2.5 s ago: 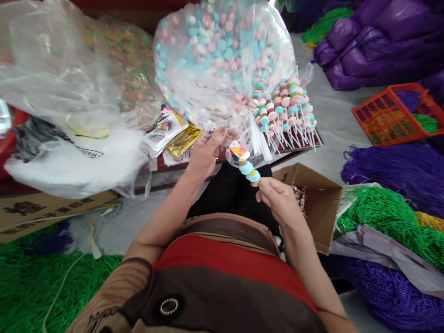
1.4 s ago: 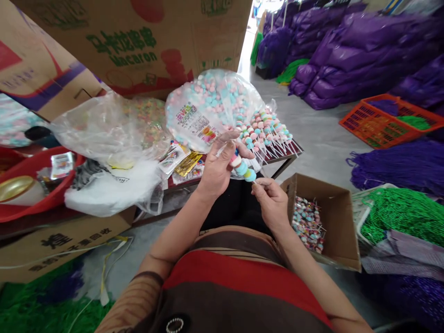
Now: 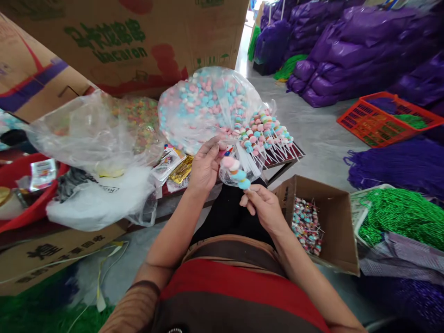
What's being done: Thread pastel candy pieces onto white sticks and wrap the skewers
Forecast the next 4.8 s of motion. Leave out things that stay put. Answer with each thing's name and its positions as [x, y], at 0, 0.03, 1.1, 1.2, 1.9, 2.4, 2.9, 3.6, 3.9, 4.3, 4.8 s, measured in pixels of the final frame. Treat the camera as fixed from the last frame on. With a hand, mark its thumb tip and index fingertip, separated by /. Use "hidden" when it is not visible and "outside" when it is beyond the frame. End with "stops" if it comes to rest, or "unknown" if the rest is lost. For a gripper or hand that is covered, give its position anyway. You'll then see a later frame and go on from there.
pastel candy skewer: [237, 174] [244, 171] [236, 146] [240, 144] [241, 140] [248, 154] [247, 176] [244, 183] [243, 176] stops
clear printed candy wrapper: [226, 152] [226, 154] [217, 158] [219, 160] [223, 164] [214, 161] [217, 164] [217, 168] stops
left hand: [221, 142]/[219, 139] [221, 144]/[217, 141] [225, 154]/[221, 161] [224, 155]/[220, 160] [215, 151]/[214, 163] [195, 145]/[205, 160] [200, 146]/[208, 158] [204, 150]/[210, 163] [201, 150]/[207, 162] [209, 154]/[211, 164] [212, 155]/[208, 165]
right hand: [247, 188]/[245, 192] [249, 185]/[247, 189] [225, 161]/[230, 167] [226, 161]/[234, 169] [229, 156]/[239, 166] [250, 172]/[248, 176] [263, 189]/[256, 191] [264, 189]/[261, 190] [264, 189]/[260, 193] [264, 185]/[263, 190] [258, 187]/[259, 189]

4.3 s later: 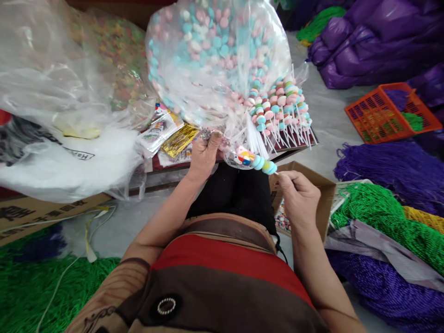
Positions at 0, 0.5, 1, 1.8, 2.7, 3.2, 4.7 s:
pastel candy skewer: [255, 161] [252, 161] [248, 160] [236, 142] [226, 141] [226, 140] [237, 122]
clear printed candy wrapper: [228, 148] [228, 146] [226, 138] [218, 114] [208, 113] [215, 110] [230, 98]
left hand: [219, 126]/[217, 139] [221, 127]/[214, 141] [228, 123]/[225, 129] [255, 143]/[254, 150] [242, 103]/[233, 130] [255, 163]/[248, 140] [238, 140]/[236, 143]
right hand: [277, 174]/[273, 178] [268, 175]/[268, 176] [263, 175]/[261, 176] [250, 167]/[245, 171] [244, 166]/[234, 171] [243, 171]/[235, 180] [249, 166]/[246, 166]

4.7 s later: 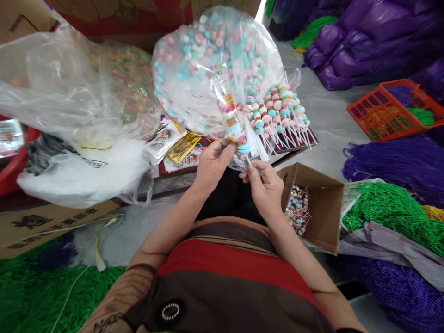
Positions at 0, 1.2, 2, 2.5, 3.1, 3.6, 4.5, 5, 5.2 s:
pastel candy skewer: [235, 127] [243, 123] [227, 148] [234, 138] [232, 139] [227, 152] [231, 144] [241, 132] [242, 131]
clear printed candy wrapper: [227, 105] [242, 110] [217, 133] [230, 124] [228, 130] [223, 146] [230, 140] [240, 129] [241, 128]
left hand: [236, 142]/[235, 146] [241, 158]/[235, 162] [223, 115]/[228, 128] [226, 139]/[236, 145] [213, 126]/[221, 122] [216, 118]/[215, 119] [220, 122]/[214, 114] [241, 154]/[235, 144] [236, 151]/[236, 149]
right hand: [249, 167]/[246, 167] [246, 153]/[240, 151] [238, 161]/[233, 168] [243, 161]/[236, 170] [244, 162]/[239, 167] [236, 171]/[235, 177] [237, 163]/[231, 170] [242, 163]/[232, 161] [245, 162]/[233, 158]

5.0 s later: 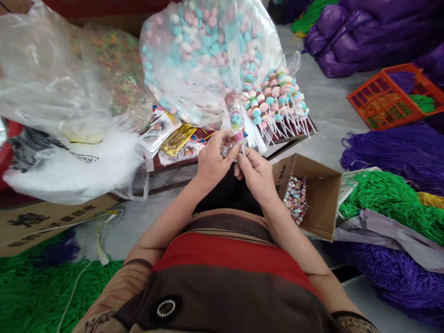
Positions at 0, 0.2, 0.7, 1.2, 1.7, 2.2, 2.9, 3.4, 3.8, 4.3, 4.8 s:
pastel candy skewer: [237, 120] [237, 119] [231, 122] [232, 122] [227, 125] [225, 132] [223, 145] [228, 142] [219, 140] [241, 129] [231, 119]
clear printed candy wrapper: [236, 117] [236, 117] [230, 120] [230, 119] [226, 122] [223, 130] [222, 143] [225, 139] [217, 137] [241, 126] [230, 115]
left hand: [237, 144]/[231, 134] [232, 141]/[232, 140] [237, 140]/[233, 136] [225, 142]/[227, 141] [229, 148]/[232, 151] [218, 133]/[223, 136] unknown
right hand: [237, 153]/[228, 152] [241, 152]/[229, 149] [240, 152]/[233, 144] [241, 153]/[234, 142] [238, 151]/[233, 142] [240, 148]/[238, 147] [230, 152]/[228, 148] [240, 148]/[237, 148] [238, 155]/[232, 159] stops

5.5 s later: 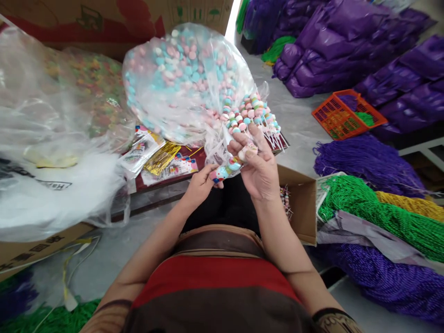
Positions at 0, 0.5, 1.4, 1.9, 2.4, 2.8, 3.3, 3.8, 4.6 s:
pastel candy skewer: [231, 167] [230, 164] [224, 166] [230, 167] [229, 166] [224, 168] [223, 170] [221, 164] [222, 163]
clear printed candy wrapper: [232, 166] [231, 163] [225, 165] [231, 166] [230, 164] [225, 167] [225, 168] [223, 163] [224, 160]
right hand: [244, 147]/[245, 124] [254, 139]/[236, 131] [242, 145]/[227, 148] [251, 146]/[235, 143] [247, 141]/[236, 142] [237, 147]/[230, 148] [236, 155]/[233, 143] [240, 145]/[233, 147] [242, 139]/[242, 140]

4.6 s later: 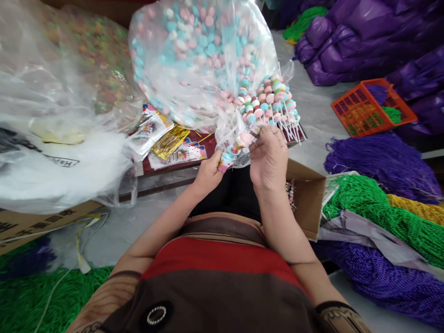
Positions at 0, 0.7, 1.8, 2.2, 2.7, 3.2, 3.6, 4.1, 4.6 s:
pastel candy skewer: [234, 152] [244, 146] [237, 155] [219, 135] [218, 147] [220, 151] [221, 154] [224, 158] [237, 144]
clear printed candy wrapper: [237, 148] [245, 143] [238, 151] [216, 131] [216, 146] [217, 148] [219, 152] [221, 156] [236, 140]
left hand: [228, 161]/[221, 165] [242, 166]/[238, 165] [235, 149]/[239, 148] [216, 126]/[220, 124] [196, 114]/[202, 113] [203, 120]/[209, 117] [210, 125]/[219, 126] [210, 124]/[217, 119] [225, 147]/[235, 141]
right hand: [262, 125]/[261, 126] [246, 130]/[242, 125] [235, 136]/[226, 133] [234, 161]/[230, 158] [240, 164]/[240, 158] [235, 162]/[232, 161] [233, 162]/[231, 159] [233, 164]/[228, 160] [235, 159]/[239, 170]

